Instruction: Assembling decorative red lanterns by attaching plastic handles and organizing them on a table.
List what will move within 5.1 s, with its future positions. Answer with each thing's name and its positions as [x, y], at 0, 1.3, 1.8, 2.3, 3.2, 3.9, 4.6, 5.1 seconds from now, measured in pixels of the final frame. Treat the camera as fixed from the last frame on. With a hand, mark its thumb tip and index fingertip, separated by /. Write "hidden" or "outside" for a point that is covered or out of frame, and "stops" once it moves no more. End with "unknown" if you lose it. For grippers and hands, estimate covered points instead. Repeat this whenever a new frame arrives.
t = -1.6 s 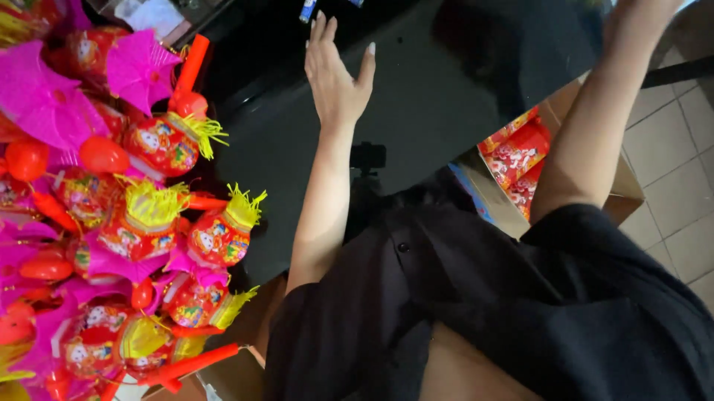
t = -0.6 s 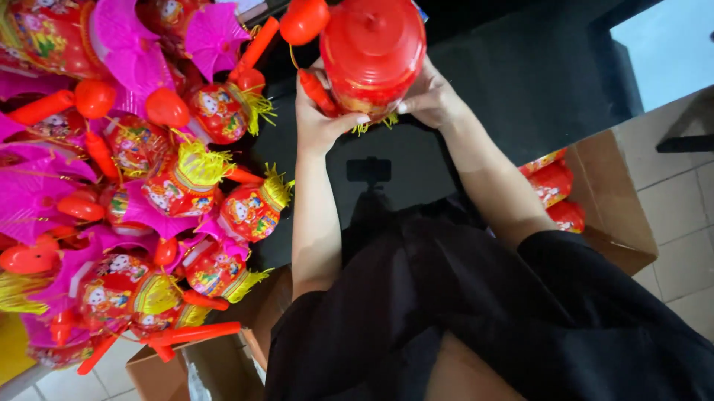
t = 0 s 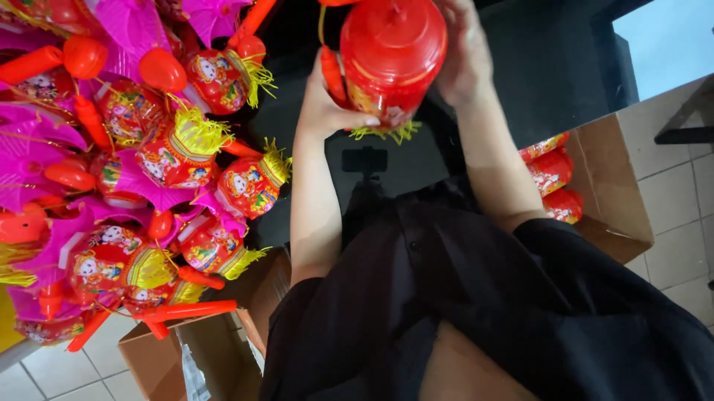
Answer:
red cylindrical lantern with handle and yellow tassel: [388, 65] [408, 117] [414, 103] [425, 110] [428, 102] [424, 122] stops
left hand: [375, 117]/[351, 58] [381, 156]/[375, 69] [408, 167]/[365, 94] [441, 119]/[388, 75] [428, 95]/[390, 82] [441, 157]/[388, 83] [448, 150]/[390, 100] [439, 153]/[385, 99]
right hand: [470, 41]/[440, 1] [437, 110]/[443, 111] [435, 81]/[436, 56] [436, 91]/[421, 70] [421, 94]/[410, 67] [441, 120]/[431, 110] [433, 119]/[441, 105] [436, 121]/[435, 112]

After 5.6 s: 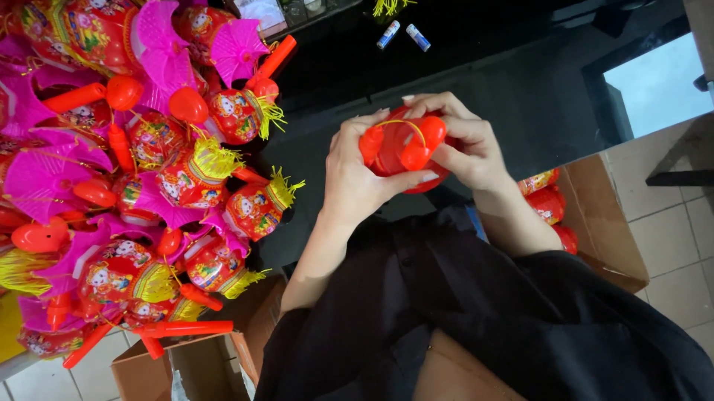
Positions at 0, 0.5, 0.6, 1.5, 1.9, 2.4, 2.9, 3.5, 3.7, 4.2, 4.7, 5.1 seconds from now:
red cylindrical lantern with handle and yellow tassel: [408, 150] [406, 142] [403, 138] [342, 68] [348, 68] [353, 75] [352, 85] [387, 111] [391, 117] [394, 117] [389, 115] [395, 121]
left hand: [430, 184]/[381, 132] [415, 198]/[364, 146] [406, 195]/[357, 144] [316, 102]/[332, 77] [325, 106]/[322, 80] [317, 103]/[334, 83] [316, 108]/[337, 91] [377, 135]/[364, 106] [370, 142]/[368, 111] [370, 146]/[359, 116] [372, 138]/[358, 114] [368, 139]/[369, 111]
right hand: [424, 154]/[418, 144] [433, 173]/[434, 97] [437, 178]/[437, 91] [401, 139]/[395, 64] [356, 149]/[371, 94] [376, 154]/[386, 164] [454, 120]/[407, 109] [430, 92]/[386, 105] [440, 95]/[387, 105] [443, 105]/[399, 98] [433, 107]/[388, 104] [442, 112]/[386, 112]

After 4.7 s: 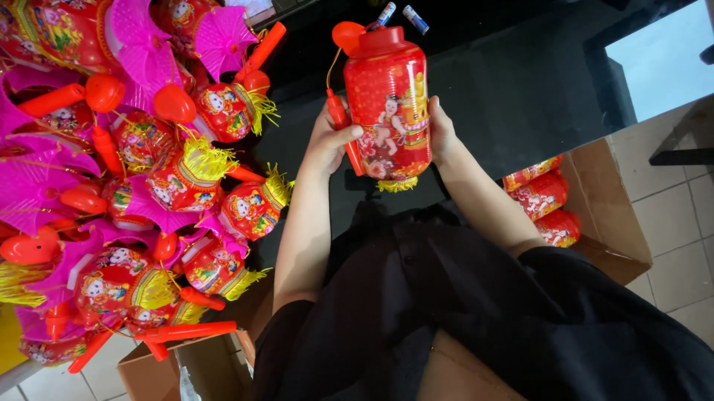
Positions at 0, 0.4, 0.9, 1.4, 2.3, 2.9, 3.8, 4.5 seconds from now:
red cylindrical lantern with handle and yellow tassel: [387, 108] [393, 114] [391, 114] [373, 92] [371, 119] [365, 111] [380, 126] [368, 115]
left hand: [370, 133]/[354, 108] [365, 135]/[366, 104] [359, 123]/[365, 103] [325, 97]/[356, 80] [334, 125]/[362, 101] [320, 124]/[353, 104] [338, 134]/[360, 101] [319, 132]/[348, 106]
right hand: [433, 98]/[386, 97] [443, 104]/[384, 104] [444, 102]/[388, 101] [453, 94]/[419, 61] [380, 181]/[376, 150] [432, 154]/[421, 166] [400, 206]/[401, 168] [483, 191]/[427, 190]

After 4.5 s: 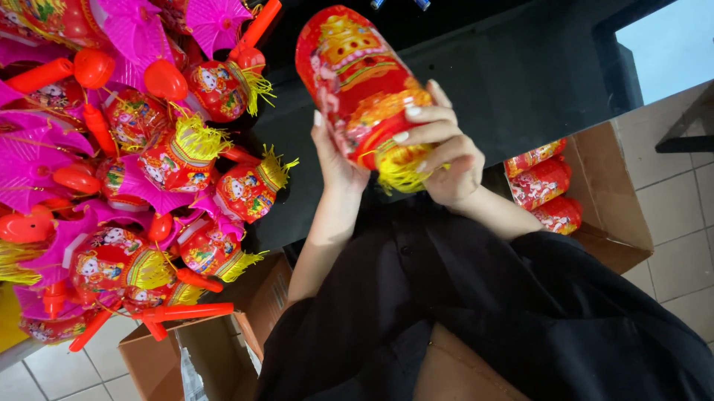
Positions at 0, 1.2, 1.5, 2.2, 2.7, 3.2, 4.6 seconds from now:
red cylindrical lantern with handle and yellow tassel: [363, 91] [365, 81] [365, 86] [373, 97] [376, 96] [366, 87] [363, 86]
left hand: [313, 110]/[343, 84] [340, 110]/[328, 102] [341, 115]/[335, 95] [365, 137]/[343, 95] [364, 128]/[340, 109] [377, 135]/[337, 109] [375, 135]/[334, 105]
right hand: [479, 169]/[423, 170] [411, 78]/[384, 35] [416, 82]/[391, 32] [392, 90]/[377, 45] [396, 75]/[389, 38] [362, 90]/[379, 34] [352, 109]/[387, 34]

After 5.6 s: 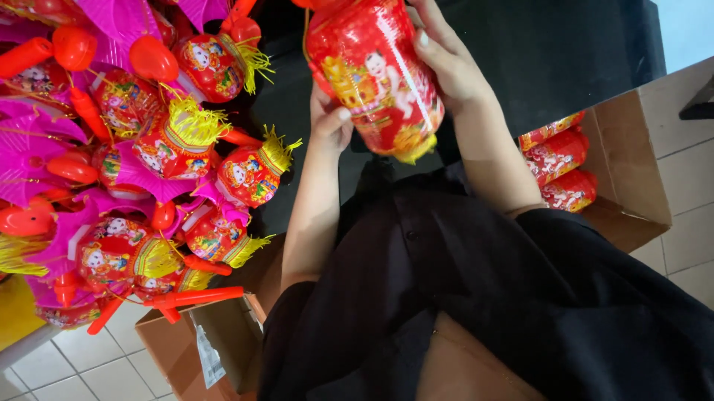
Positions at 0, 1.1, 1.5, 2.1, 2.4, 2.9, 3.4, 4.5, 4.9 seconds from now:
red cylindrical lantern with handle and yellow tassel: [375, 76] [367, 50] [364, 53] [355, 45] [354, 40] [358, 39] [355, 43] [359, 47] [362, 51]
left hand: [350, 110]/[339, 61] [336, 92]/[318, 65] [336, 83]/[326, 70] [330, 82]/[317, 68] [319, 77]/[315, 72] [325, 80]/[313, 74] [332, 80]/[313, 68] [339, 79]/[314, 64] [338, 79]/[306, 73]
right hand: [422, 55]/[396, 2] [412, 45]/outside [419, 37]/[372, 46] [410, 61]/[380, 6] [412, 49]/[377, 18] [411, 39]/[375, 38] [407, 37]/[374, 12] [411, 24]/[374, 20] [410, 46]/outside

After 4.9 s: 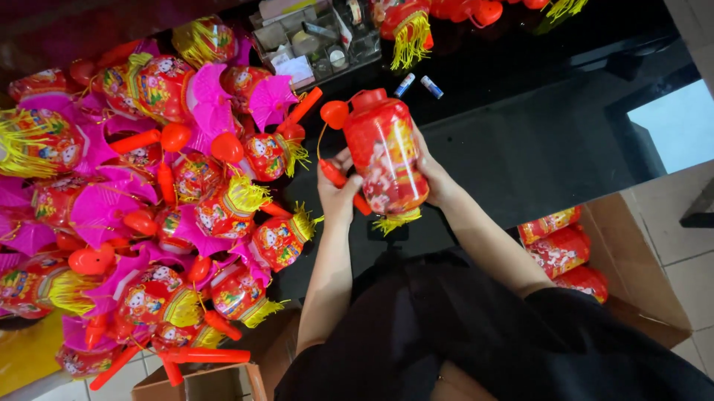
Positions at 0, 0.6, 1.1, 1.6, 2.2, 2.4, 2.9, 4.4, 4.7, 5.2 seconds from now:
red cylindrical lantern with handle and yellow tassel: [385, 155] [393, 153] [392, 166] [397, 167] [399, 170] [396, 169] [391, 161] [345, 153] [336, 154] [325, 143]
left hand: [365, 174]/[340, 167] [363, 172]/[347, 168] [371, 196]/[362, 170] [378, 198]/[355, 172] [375, 193]/[357, 170] [379, 195]/[361, 174] [372, 180]/[356, 173] [319, 153]/[323, 157] [375, 139]/[382, 135] [374, 135]/[386, 138]
right hand: [422, 154]/[406, 120] [433, 144]/[397, 145] [429, 149]/[394, 148] [438, 155]/[394, 160] [442, 149]/[393, 151] [440, 149]/[393, 151] [443, 145]/[390, 146] [390, 177]/[389, 140] [400, 181]/[395, 163] [409, 169]/[408, 156]

